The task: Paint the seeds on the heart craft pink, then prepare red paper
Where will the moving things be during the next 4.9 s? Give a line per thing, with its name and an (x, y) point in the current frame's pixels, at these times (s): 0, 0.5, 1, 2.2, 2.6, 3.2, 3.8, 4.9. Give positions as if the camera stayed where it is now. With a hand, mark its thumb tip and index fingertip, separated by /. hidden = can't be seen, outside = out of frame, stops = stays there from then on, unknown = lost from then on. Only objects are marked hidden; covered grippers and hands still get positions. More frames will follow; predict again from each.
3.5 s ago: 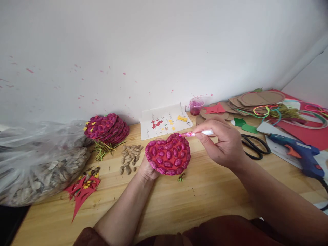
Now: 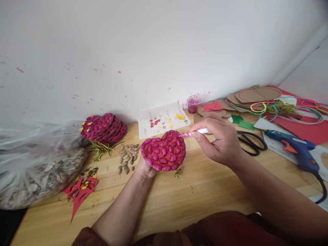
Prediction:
white-handled paintbrush: (193, 133) (192, 134) (189, 138) (190, 135) (192, 131) (193, 131) (192, 135) (192, 143)
right hand: (193, 132)/(192, 135) (194, 133)/(192, 137) (190, 138)/(187, 141) (193, 135)/(189, 138) (195, 129)/(194, 131) (195, 131)/(194, 132) (193, 133)/(191, 136) (195, 139)/(191, 139)

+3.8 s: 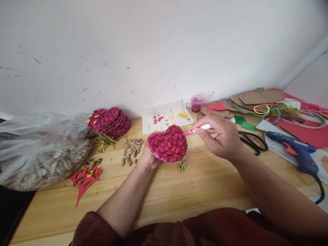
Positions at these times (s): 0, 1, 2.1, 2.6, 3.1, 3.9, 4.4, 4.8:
pink seed-covered heart craft: (168, 145) (167, 152) (168, 162) (169, 160) (168, 161) (170, 162) (175, 162) (131, 207)
white-handled paintbrush: (196, 130) (195, 137) (182, 158) (183, 160) (182, 159) (207, 115) stops
left hand: (164, 136)/(163, 135) (167, 136)/(170, 133) (176, 142)/(177, 139) (173, 141)/(173, 139) (173, 141)/(169, 140) (169, 140)/(166, 139) (168, 140)/(164, 138) (120, 170)/(117, 173)
right hand: (197, 128)/(195, 131) (199, 133)/(195, 133) (185, 157)/(181, 157) (184, 160)/(181, 161) (185, 160)/(180, 162) (215, 109)/(215, 113) (212, 107)/(214, 111) (205, 107)/(211, 113)

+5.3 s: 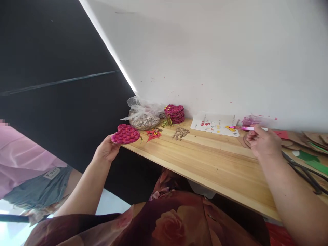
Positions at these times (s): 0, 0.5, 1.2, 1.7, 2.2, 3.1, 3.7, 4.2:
pink seed-covered heart craft: (126, 135) (124, 139) (134, 139) (135, 142) (135, 141) (142, 138) stops
white-handled paintbrush: (248, 128) (247, 129) (246, 129) (245, 129) (243, 129) (250, 130) (254, 130) (264, 115)
left hand: (118, 135)/(115, 134) (116, 140)/(112, 140) (129, 141)/(126, 142) (125, 147)/(121, 145) (136, 145)/(134, 148) (224, 166)/(225, 168) (231, 157)/(233, 161) (231, 154)/(231, 159)

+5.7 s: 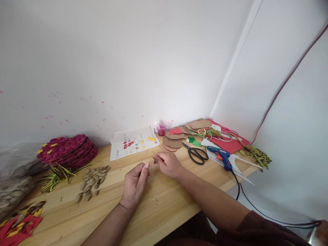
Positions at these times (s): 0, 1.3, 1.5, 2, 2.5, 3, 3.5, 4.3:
cardboard heart with yellow backing: (200, 124) (200, 124) (203, 123) (191, 122) (183, 121) (156, 155) (151, 154) (153, 173)
left hand: (149, 165)/(147, 179) (150, 162)/(151, 170) (150, 162)/(152, 170) (150, 161)/(152, 170) (147, 160)/(150, 165) (154, 165)/(148, 161) (142, 158)/(141, 159) (149, 166)/(149, 165)
right hand: (154, 157)/(156, 165) (184, 138)/(184, 131) (186, 134)/(186, 130) (189, 125)/(189, 126) (186, 121)/(190, 122) (157, 160)/(158, 158) (156, 161)/(155, 157) (161, 163)/(156, 159)

